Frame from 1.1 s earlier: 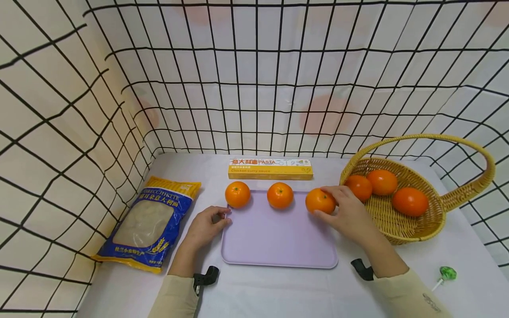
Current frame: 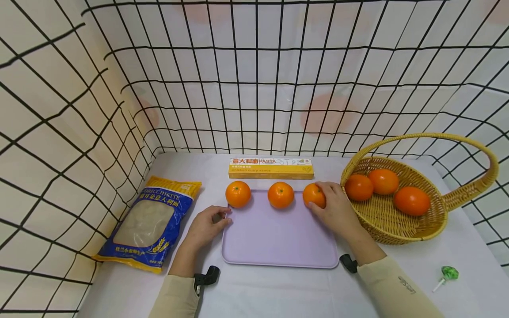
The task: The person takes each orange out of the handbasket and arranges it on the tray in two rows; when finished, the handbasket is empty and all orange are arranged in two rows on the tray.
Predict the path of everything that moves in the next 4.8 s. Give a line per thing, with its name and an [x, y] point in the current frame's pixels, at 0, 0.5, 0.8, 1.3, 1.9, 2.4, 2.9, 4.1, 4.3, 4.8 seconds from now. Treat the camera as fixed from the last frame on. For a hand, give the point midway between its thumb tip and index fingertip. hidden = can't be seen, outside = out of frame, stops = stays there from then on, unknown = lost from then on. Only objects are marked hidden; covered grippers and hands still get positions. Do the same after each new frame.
right hand: [316, 193] [316, 193] [316, 193] [319, 193] [350, 188] [361, 186] stops

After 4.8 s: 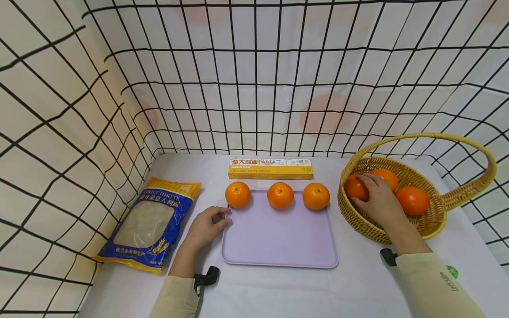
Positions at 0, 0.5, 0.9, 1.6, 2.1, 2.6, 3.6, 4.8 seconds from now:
orange: [356, 186] [357, 186] [362, 185] [370, 190] [351, 198] [323, 207] [276, 224] [234, 241]
right hand: [357, 188] [359, 186] [364, 185] [374, 190] [353, 196] [328, 208] [280, 225] [239, 241]

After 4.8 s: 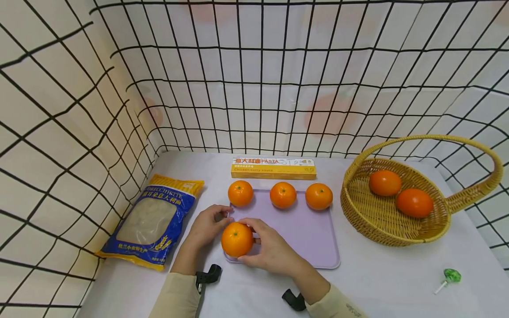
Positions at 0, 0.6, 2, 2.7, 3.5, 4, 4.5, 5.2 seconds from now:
right hand: [242, 240] [240, 242] [240, 241] [240, 242] [240, 242] [244, 238] [269, 220] [339, 199]

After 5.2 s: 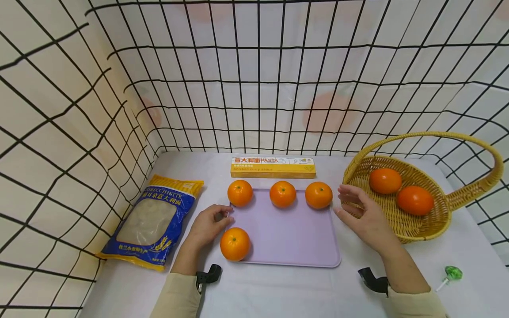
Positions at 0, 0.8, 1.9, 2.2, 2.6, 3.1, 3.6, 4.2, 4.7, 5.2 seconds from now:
right hand: [339, 197] [388, 193] [408, 197] [409, 199] [407, 198] [406, 198] [408, 199] [409, 198] [409, 195] [412, 191]

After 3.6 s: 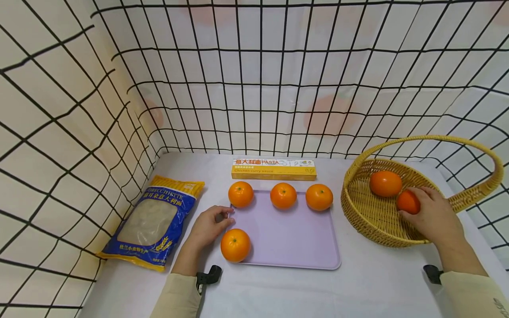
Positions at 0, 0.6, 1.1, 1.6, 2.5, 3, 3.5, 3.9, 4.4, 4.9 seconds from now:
orange: [410, 201] [409, 201] [409, 200] [411, 198] [396, 197] [381, 200] [358, 205] [338, 212] [316, 215] [306, 212]
right hand: [409, 202] [410, 201] [409, 197] [412, 193] [399, 196] [381, 201] [359, 208] [337, 214] [317, 217] [307, 213]

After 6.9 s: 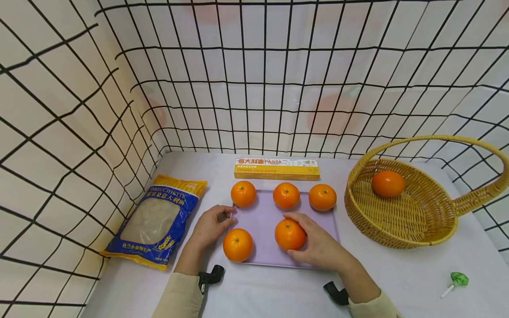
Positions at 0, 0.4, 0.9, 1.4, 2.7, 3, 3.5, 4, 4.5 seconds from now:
orange: [290, 235] [288, 239] [284, 245] [282, 247] stops
right hand: [289, 232] [287, 237] [283, 246] [283, 247] [287, 243] [295, 235] [322, 217] [361, 197] [382, 195]

